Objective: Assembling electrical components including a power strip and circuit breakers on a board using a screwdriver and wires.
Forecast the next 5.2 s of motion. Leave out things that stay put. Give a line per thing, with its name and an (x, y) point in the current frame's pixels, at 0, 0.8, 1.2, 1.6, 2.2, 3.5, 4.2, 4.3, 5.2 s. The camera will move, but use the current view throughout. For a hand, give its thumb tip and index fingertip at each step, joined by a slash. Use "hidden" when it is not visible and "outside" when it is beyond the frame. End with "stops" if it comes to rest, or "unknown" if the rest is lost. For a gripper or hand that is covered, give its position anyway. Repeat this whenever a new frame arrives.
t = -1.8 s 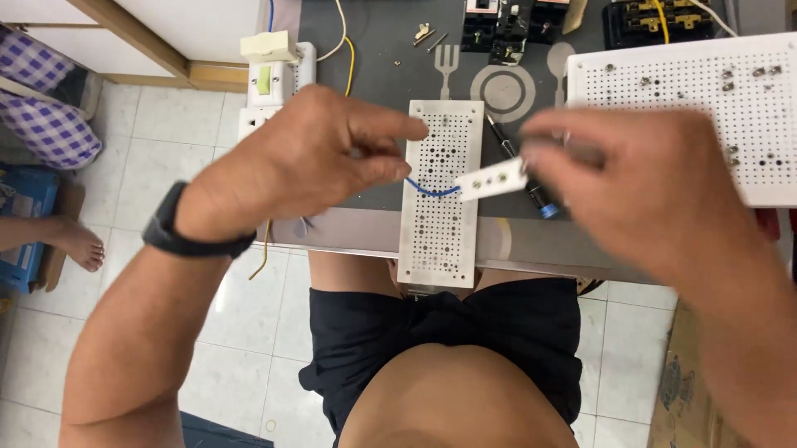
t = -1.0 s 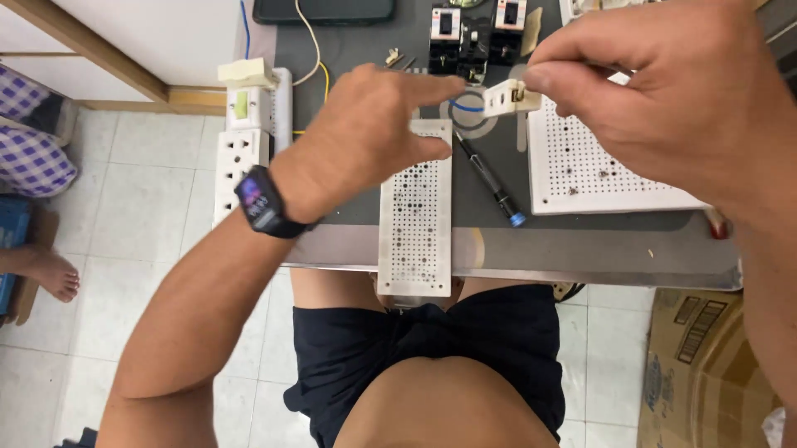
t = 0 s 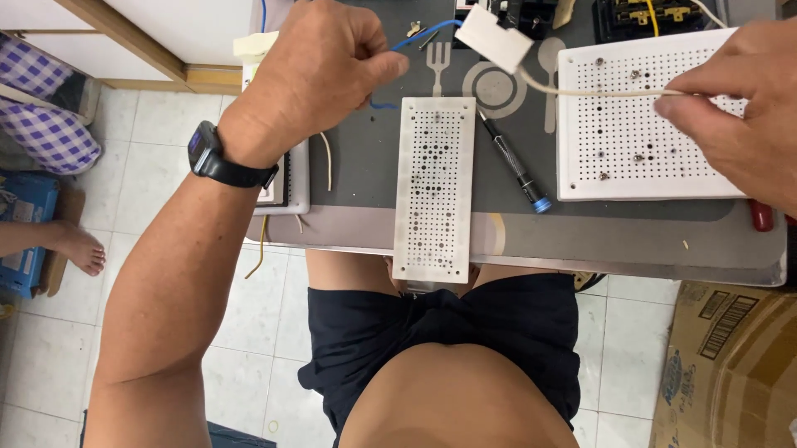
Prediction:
small white fuse holder with blue and white wires: (493, 39) (489, 28) (467, 66) (462, 62) (464, 54) (454, 82) (477, 175) (468, 174) (434, 141)
narrow white perforated board: (435, 190) (435, 190) (435, 190) (435, 190) (435, 190) (439, 195) (456, 266) (458, 265) (447, 237)
left hand: (404, 62)/(369, 87) (410, 60)/(378, 79) (402, 63)/(372, 79) (404, 58)/(367, 74) (422, 54)/(388, 73) (422, 88)/(407, 119) (426, 198)/(426, 206) (419, 202)/(424, 207) (400, 205)/(419, 176)
right hand: (661, 94)/(668, 99) (566, 59)/(546, 69) (504, 80)/(485, 78) (496, 88)/(476, 89) (482, 100)/(474, 124) (460, 137)/(454, 119) (474, 231)/(471, 208) (476, 228)/(473, 205) (472, 204)/(456, 196)

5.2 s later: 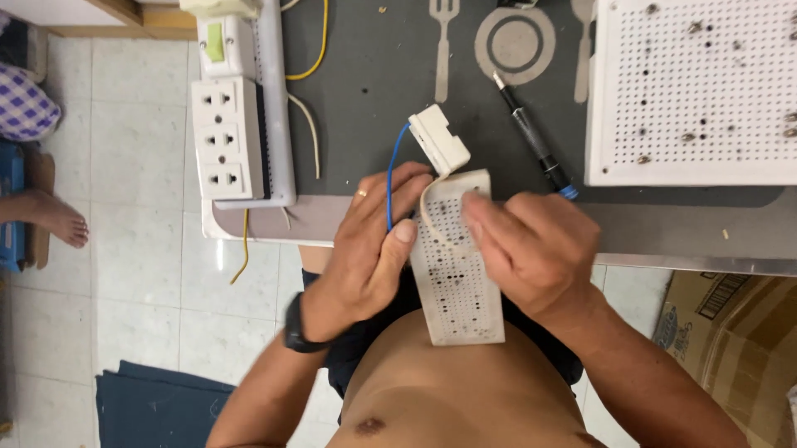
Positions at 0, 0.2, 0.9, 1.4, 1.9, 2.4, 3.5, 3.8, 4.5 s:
small white fuse holder with blue and white wires: (438, 139) (406, 142) (347, 164) (345, 179) (376, 171) (383, 203) (378, 329) (422, 297) hidden
narrow white perforated board: (456, 259) (452, 261) (461, 270) (463, 275) (461, 283) (461, 318) (495, 354) (533, 347) (415, 256)
left hand: (400, 226)/(421, 184) (408, 245)/(423, 196) (425, 234)/(434, 216) (435, 234)/(436, 204) (446, 246)/(444, 230) (431, 289)/(437, 275) (488, 416)/(454, 320) (498, 386)/(484, 314) (351, 336)/(233, 244)
right hand: (484, 213)/(465, 204) (473, 206)/(465, 201) (479, 213)/(484, 214) (486, 218)/(490, 212) (506, 239)/(508, 206) (480, 253)/(483, 240) (500, 336)/(486, 316) (522, 338)/(525, 307) (491, 222)/(494, 205)

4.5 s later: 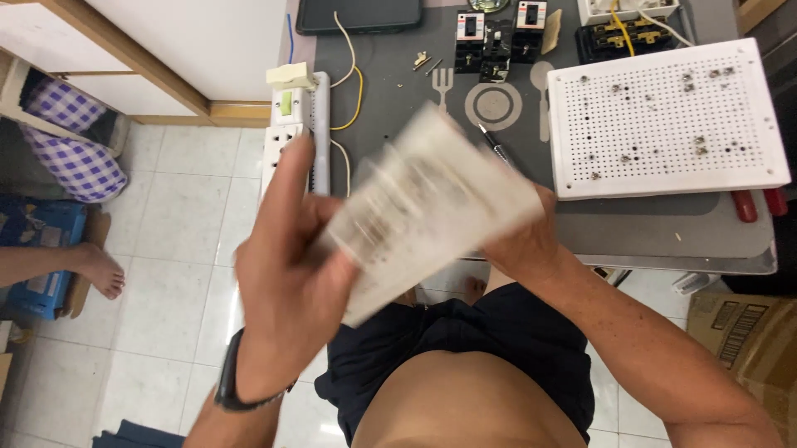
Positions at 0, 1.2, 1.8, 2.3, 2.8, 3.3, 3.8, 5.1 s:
small white fuse holder with blue and white wires: hidden (423, 175) (494, 231) (474, 248) (491, 266) (510, 276) (499, 280) (462, 181)
narrow white perforated board: (423, 209) (461, 252) (532, 343) (504, 330) (496, 338) (519, 336) (508, 319) (468, 242)
left hand: (380, 241)/(317, 163) (404, 179)/(446, 166) (507, 256)/(501, 163) (496, 266)/(499, 214) (508, 281)/(525, 228) (515, 289)/(537, 253) (510, 301)/(503, 265) (464, 192)/(467, 163)
right hand: (481, 210)/(483, 199) (491, 236)/(490, 178) (492, 255)/(479, 239) (522, 256)/(485, 219) (511, 276)/(499, 269) (514, 284)/(511, 244) (549, 302)/(551, 263) (494, 237)/(488, 221)

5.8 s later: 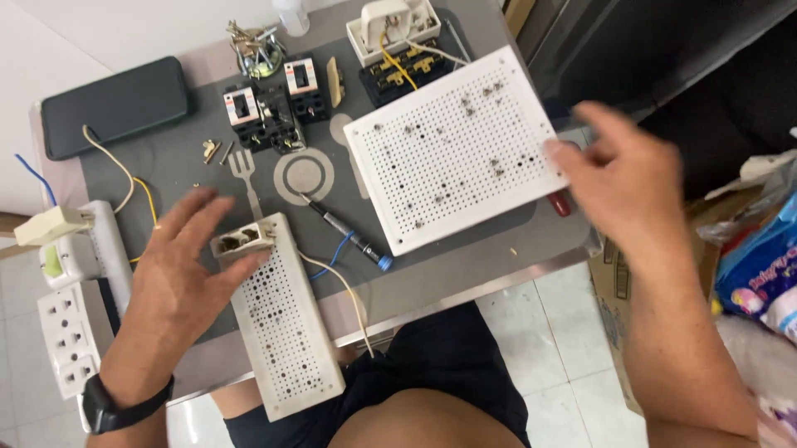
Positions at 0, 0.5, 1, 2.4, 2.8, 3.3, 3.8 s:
large white perforated board: (455, 149) (566, 103) hidden (533, 240) (507, 237) (490, 238) (477, 239)
black socket base with brass contacts: (406, 72) (406, 72) (414, 64) (399, 114) (212, 181) stops
white socket cover holding screws: (394, 32) (394, 32) (394, 32) (394, 32) (394, 32) (394, 32) outside
small white switch with yellow and white wires: (385, 17) (385, 17) (385, 17) (385, 17) (385, 17) (385, 17) outside
left hand: (262, 255)/(236, 207) (318, 204)/(303, 143) (384, 100)/(388, 74) (381, 163)/(360, 84) (195, 219)/(190, 141) (325, 67)/outside (363, 21)/outside
right hand: (564, 138)/(590, 97) (658, 101)/(647, 113) unknown

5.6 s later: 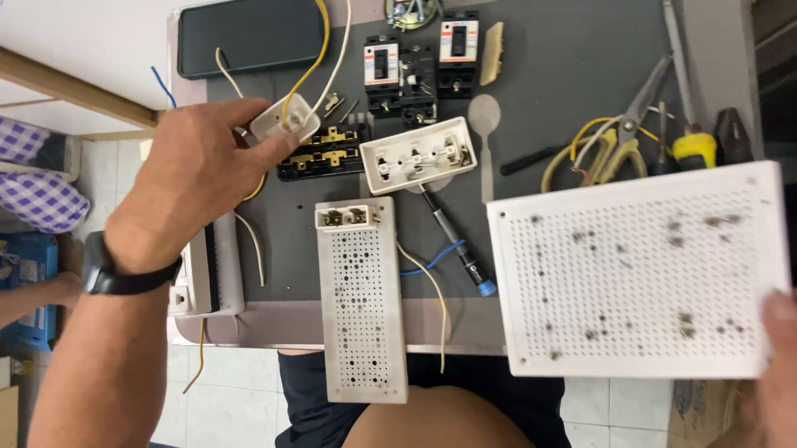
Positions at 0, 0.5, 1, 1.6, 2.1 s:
large white perforated board: hidden hidden (646, 234) (612, 203) (612, 203)
black screwdriver with blue cap: (457, 243) (457, 243) (457, 243) (457, 243) (586, 163)
small white switch with yellow and white wires: (285, 122) (282, 96) stops
left hand: (287, 131)/(281, 124) (275, 133)/(269, 111) (441, 142)/(424, 145) (459, 136)/(462, 140) (350, 198)/(350, 196)

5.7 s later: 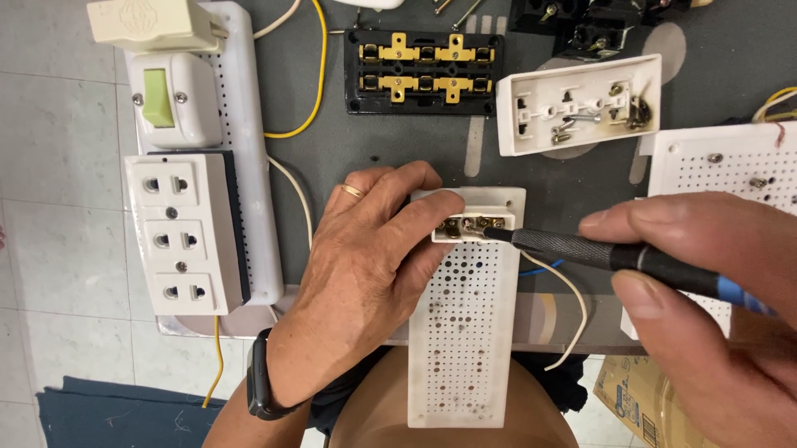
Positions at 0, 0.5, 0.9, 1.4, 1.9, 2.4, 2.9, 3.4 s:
small white fuse holder with blue and white wires: (473, 228) (471, 232) (469, 224) (465, 234) (457, 234) (449, 234) (442, 234) (463, 230)
narrow white perforated board: (463, 311) (464, 319) (467, 325) (465, 341) (469, 344) (465, 338) stops
left hand: (447, 231)/(457, 204) (450, 236)/(458, 206) (454, 244)/(464, 206) (458, 256)/(463, 216) (458, 253)/(469, 226) (442, 249)/(445, 254) (443, 250)/(467, 232) (450, 249)/(466, 213)

